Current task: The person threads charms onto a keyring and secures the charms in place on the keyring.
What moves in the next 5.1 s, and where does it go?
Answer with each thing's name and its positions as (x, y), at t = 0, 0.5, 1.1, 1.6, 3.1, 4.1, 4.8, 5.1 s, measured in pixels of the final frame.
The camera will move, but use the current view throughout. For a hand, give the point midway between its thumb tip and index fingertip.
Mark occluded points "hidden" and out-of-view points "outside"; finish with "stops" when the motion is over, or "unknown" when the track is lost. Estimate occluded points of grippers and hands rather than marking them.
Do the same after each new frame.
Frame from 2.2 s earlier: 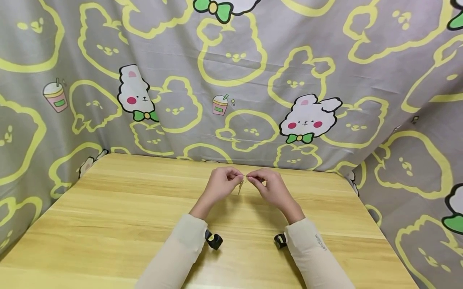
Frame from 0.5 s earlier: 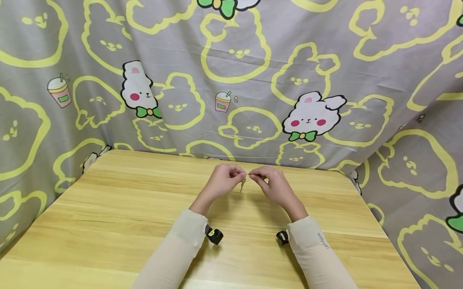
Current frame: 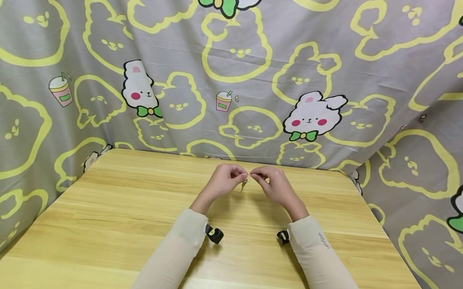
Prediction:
metal keyring with key: (245, 179) (245, 179) (246, 180) (246, 180) (252, 171) (249, 171) (250, 173) (248, 170)
left hand: (247, 177) (247, 176) (248, 177) (249, 178) (253, 171) (249, 168) (251, 170) (248, 165)
right hand: (251, 176) (251, 178) (252, 179) (253, 178) (257, 169) (254, 172) stops

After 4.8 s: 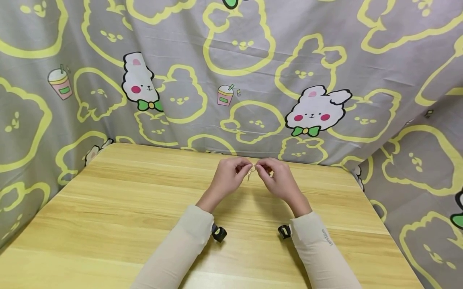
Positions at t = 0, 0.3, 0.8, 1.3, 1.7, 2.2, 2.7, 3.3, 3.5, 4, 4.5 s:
metal keyring with key: (252, 169) (249, 166) (248, 165) (248, 166) (248, 166) (248, 166) (248, 165) (247, 167) (246, 167) (245, 177) (250, 191)
small colorful charm: hidden (255, 169) (253, 170) (254, 174) (252, 177) (251, 178) (251, 179) (250, 179) (252, 179) (251, 186) (258, 197)
left hand: (252, 166) (250, 161) (247, 161) (247, 162) (248, 165) (248, 164) (248, 163) (247, 166) (246, 167) (244, 174) (248, 187)
right hand: (256, 168) (254, 169) (252, 171) (250, 173) (250, 176) (249, 175) (249, 176) (249, 176) (249, 175) (249, 182) (257, 193)

